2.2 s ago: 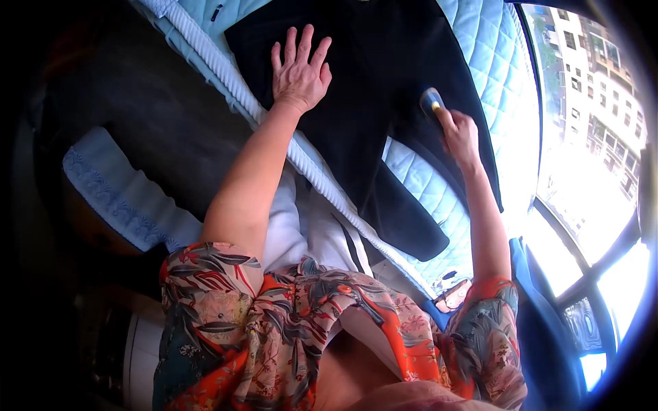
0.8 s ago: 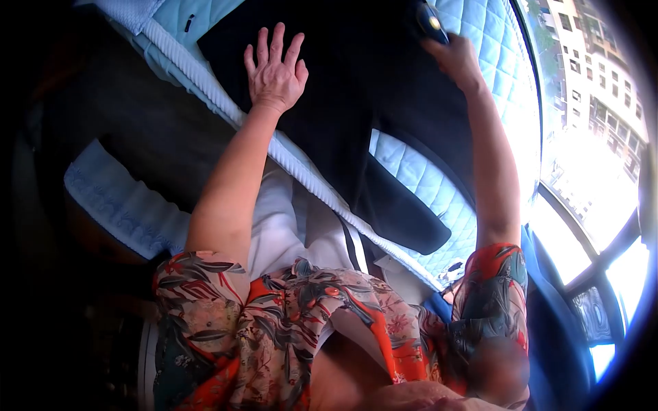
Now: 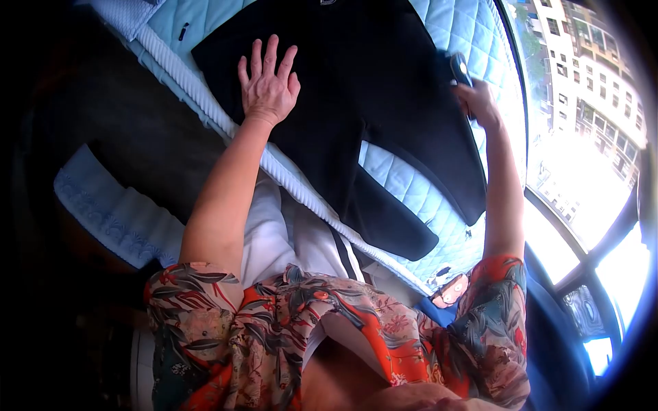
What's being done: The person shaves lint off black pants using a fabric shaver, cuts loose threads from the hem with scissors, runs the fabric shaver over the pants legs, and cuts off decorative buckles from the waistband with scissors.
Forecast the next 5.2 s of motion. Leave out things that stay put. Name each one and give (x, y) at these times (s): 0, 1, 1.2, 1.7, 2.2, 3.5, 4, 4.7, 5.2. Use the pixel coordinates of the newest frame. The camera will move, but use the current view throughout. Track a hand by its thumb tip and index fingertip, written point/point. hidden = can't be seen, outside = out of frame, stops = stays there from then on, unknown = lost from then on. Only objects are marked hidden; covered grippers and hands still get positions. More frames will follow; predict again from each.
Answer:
blue fabric shaver: (460, 71) (409, 10) outside (402, 81) (377, 52) (384, 105) (367, 107) (367, 85) (431, 106)
right hand: (454, 86)/(459, 96) (408, 32)/(416, 37) (402, 7)/(415, 19) (404, 101)/(409, 99) (376, 76)/(385, 69) (385, 126)/(390, 113) (366, 126)/(382, 113) (359, 106)/(380, 99) (420, 123)/(434, 124)

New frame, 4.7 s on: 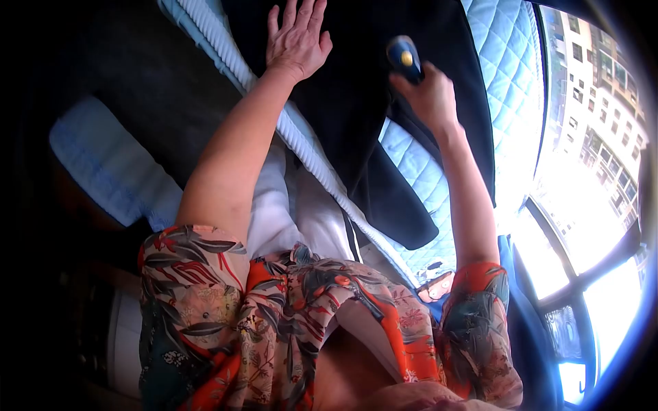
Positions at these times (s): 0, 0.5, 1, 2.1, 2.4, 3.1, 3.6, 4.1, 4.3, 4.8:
blue fabric shaver: (405, 59) (462, 95) (468, 130) (415, 103) (418, 100) (434, 127) (417, 125) (430, 147) (443, 149) (465, 91)
right hand: (394, 77)/(415, 75) (448, 109)/(460, 113) (453, 140)/(462, 148) (406, 121)/(424, 114) (405, 114)/(423, 116) (423, 143)/(438, 145) (412, 146)/(431, 143) (421, 165)/(437, 160) (434, 166)/(446, 165) (454, 104)/(465, 105)

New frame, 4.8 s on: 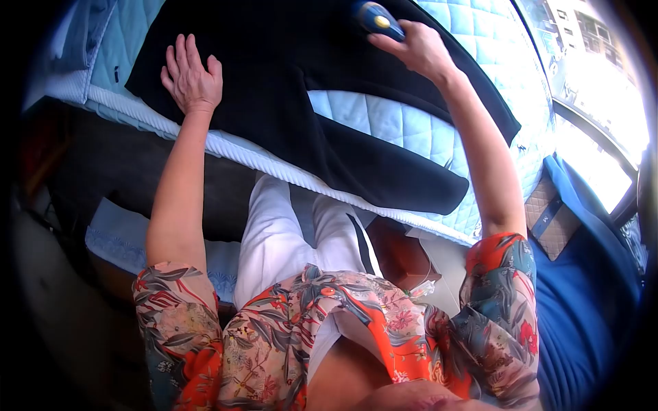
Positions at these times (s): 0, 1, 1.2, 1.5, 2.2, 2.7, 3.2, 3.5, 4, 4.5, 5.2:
blue fabric shaver: (378, 21) (423, 15) outside (500, 105) (511, 109) (516, 109) (513, 99) (500, 67) (506, 110) (510, 138) (472, 109)
right hand: (372, 40)/(394, 34) (413, 26)/(431, 38) (381, 3)/(403, 13) (495, 112)/(499, 127) (507, 113)/(508, 124) (515, 115)/(515, 128) (512, 107)/(513, 119) (498, 78)/(503, 90) (504, 120)/(505, 126) (508, 146)/(509, 153) (472, 127)/(478, 120)

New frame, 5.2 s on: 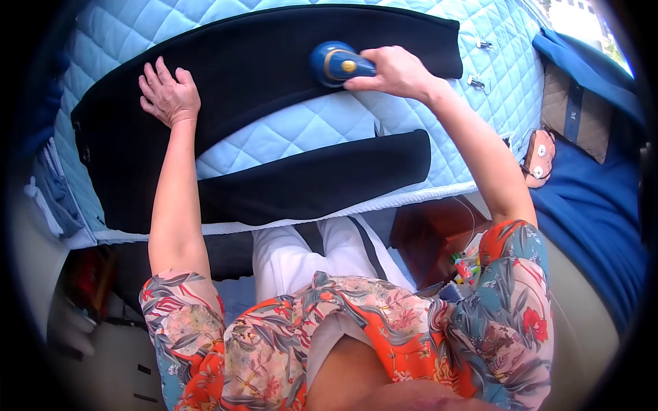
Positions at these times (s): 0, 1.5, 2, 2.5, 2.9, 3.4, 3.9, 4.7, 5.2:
blue fabric shaver: (342, 65) (358, 61) (389, 11) (391, 10) (447, 70) (380, 42) (383, 41) (114, 103) (163, 78)
right hand: (350, 86)/(366, 67) (369, 79)/(384, 66) (394, 28)/(413, 32) (393, 25)/(411, 28) (448, 85)/(462, 88) (381, 63)/(399, 54) (383, 58)/(405, 63) (111, 130)/(131, 97) (160, 100)/(188, 78)

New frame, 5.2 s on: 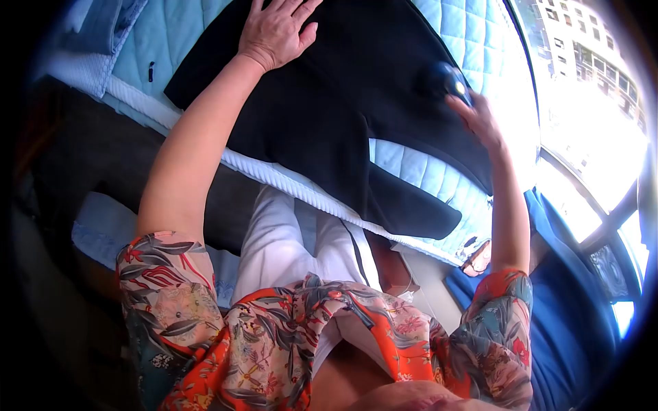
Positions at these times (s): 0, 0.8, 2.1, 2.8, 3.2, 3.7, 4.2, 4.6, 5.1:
blue fabric shaver: (451, 84) (396, 103) (482, 114) (406, 96) (403, 108) (470, 172) (469, 148) (473, 144) (473, 164)
left hand: (313, 23)/outside (315, 29)/outside (321, 24)/outside (276, 102)/(289, 83) (273, 109)/(295, 90) (273, 104)/(296, 85) unknown
right hand: (447, 98)/(455, 105) (390, 122)/(406, 109) (472, 122)/(475, 132) (398, 113)/(411, 110) (386, 121)/(399, 113) (462, 180)/(469, 186) (462, 156)/(467, 162) (465, 149)/(469, 161) (465, 166)/(469, 181)

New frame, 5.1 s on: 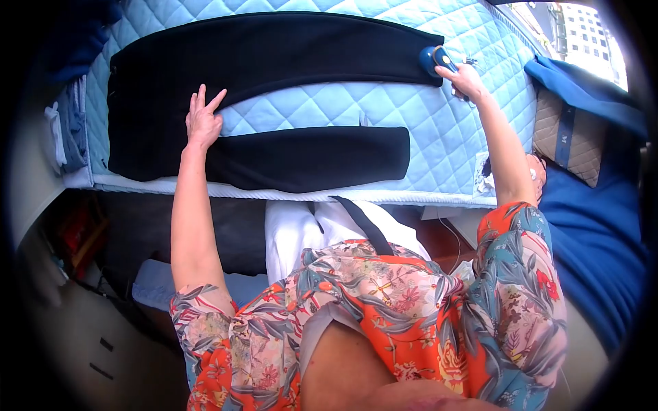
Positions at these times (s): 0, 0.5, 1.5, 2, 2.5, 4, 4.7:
blue fabric shaver: (439, 62) (447, 89) (444, 128) (442, 136) (413, 154) hidden hidden
black pants: (212, 85) (212, 85) (212, 85) (212, 85) (212, 85) (185, 98) (189, 99)
left hand: (213, 116)/(223, 90) (233, 143)/(231, 124) (244, 226)/(241, 215) (224, 208)/(221, 197) (120, 167)/(118, 159) (105, 95)/(109, 86) (102, 78)/(109, 80)
right hand: (434, 69)/(450, 83) (462, 83)/(443, 96) (457, 125)/(441, 130) (450, 137)/(446, 140) (337, 153)/(336, 152) (325, 36)/(323, 37) (308, 46)/(309, 50)

